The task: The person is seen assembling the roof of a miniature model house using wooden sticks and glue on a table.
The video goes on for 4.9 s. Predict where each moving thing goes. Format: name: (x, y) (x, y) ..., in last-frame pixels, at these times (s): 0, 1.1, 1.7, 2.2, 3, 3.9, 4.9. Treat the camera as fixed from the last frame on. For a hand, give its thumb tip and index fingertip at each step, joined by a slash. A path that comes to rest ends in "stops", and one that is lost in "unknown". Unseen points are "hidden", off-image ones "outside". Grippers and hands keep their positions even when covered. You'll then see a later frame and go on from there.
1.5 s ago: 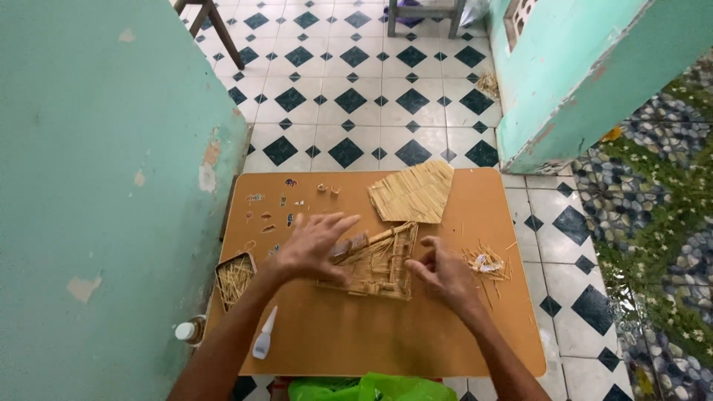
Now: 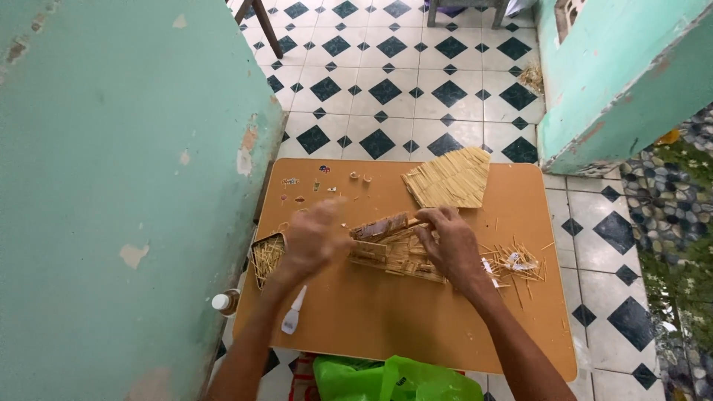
metal tin of wooden sticks: (267, 260) (389, 204) (520, 215) stops
pile of stick and paper scraps: (515, 264) (515, 264) (515, 264) (515, 264) (520, 259) (504, 270) (540, 279)
left hand: (354, 240)/(350, 200) (409, 215)/(386, 191) (543, 201)/(506, 185) (502, 259)/(499, 246) (476, 289)/(480, 265) (488, 339)/(490, 302) (400, 273)/(399, 260)
right hand: (417, 233)/(415, 219) (450, 241)/(444, 222) (529, 231)/(530, 220) (545, 222)/(548, 216) (550, 261)/(541, 243) (500, 271)/(505, 239) (467, 277)/(465, 273)

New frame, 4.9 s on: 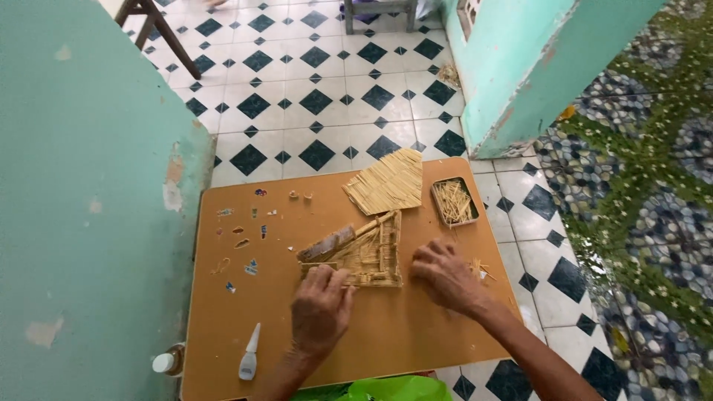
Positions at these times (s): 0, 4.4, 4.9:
pile of stick and paper scraps: (479, 271) (459, 276) (459, 276)
left hand: (352, 289)/(347, 275) outside/(390, 393) outside
right hand: (418, 276)/(415, 273) outside unknown

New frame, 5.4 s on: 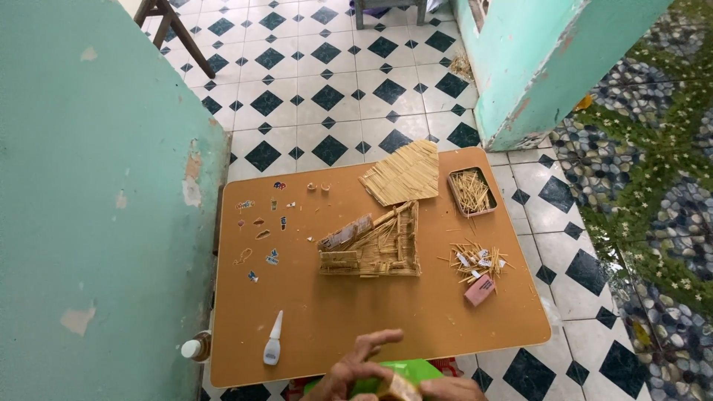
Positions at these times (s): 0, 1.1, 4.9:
yellow 502 glue box: (402, 389) (264, 265) (265, 270)
green bag: (401, 374) (401, 374) (438, 384)
left hand: (376, 400)/(399, 382) (253, 261)/(253, 252) (406, 383)/(414, 388)
right hand: outside/(416, 388) (451, 366)/(450, 325) unknown

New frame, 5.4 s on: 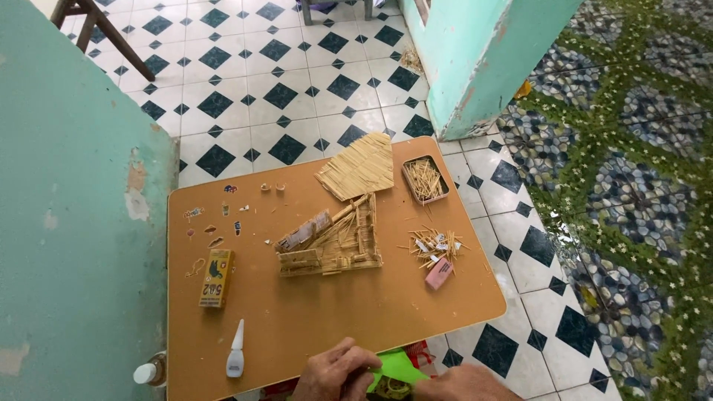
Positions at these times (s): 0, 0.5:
right hand: outside (548, 371)/(558, 366)

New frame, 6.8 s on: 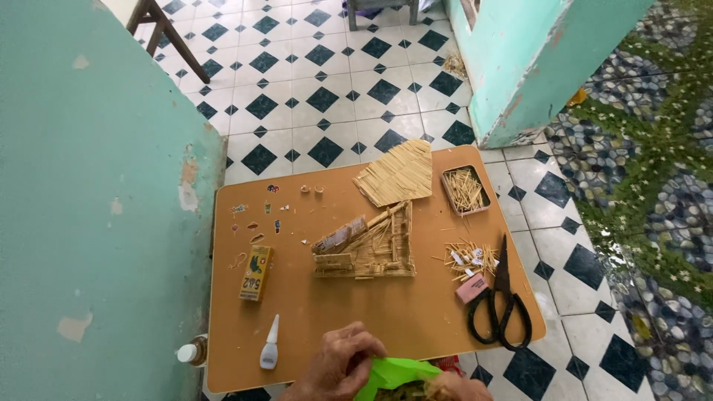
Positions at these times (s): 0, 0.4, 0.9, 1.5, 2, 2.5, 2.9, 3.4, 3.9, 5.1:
yellow 502 glue box: (256, 273) (256, 273) (256, 273) (252, 272) (240, 315) stops
bunch of thin wooden sticks: hidden (392, 284) (269, 191) (263, 211) (259, 222) (259, 230) (267, 228) (273, 234) stops
green bag: (399, 378) (354, 395) stops
left hand: (366, 357)/(383, 357) (322, 290)/(343, 290) (225, 186)/(254, 187) (277, 264)/(250, 240) (258, 301)/(240, 282) (264, 244)/(262, 238) (261, 211)/(257, 200) (259, 215)/(274, 218) (266, 224)/(255, 236) (294, 265)/(258, 230)

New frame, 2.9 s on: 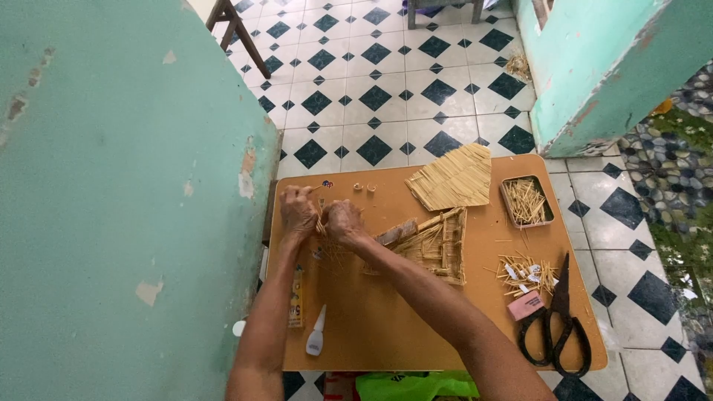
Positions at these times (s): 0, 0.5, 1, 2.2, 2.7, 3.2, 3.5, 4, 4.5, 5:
left hand: (315, 204)/(311, 193) (312, 207)/(326, 211) (319, 217)/(308, 227) (345, 258)/(313, 222) (325, 249)/(319, 245) (314, 236)/(309, 229) (345, 253)/(340, 236) (398, 274)/(385, 229) (381, 266)/(380, 226) (366, 265)/(377, 231)
right hand: (327, 224)/(320, 224) (335, 207)/(328, 207) (336, 221)/(339, 220) (348, 222)/(350, 220) (338, 234)/(339, 234) (345, 229)/(340, 226) (451, 195)/(454, 191) (454, 286)/(462, 247) (458, 267)/(468, 240) (460, 229)/(460, 219)

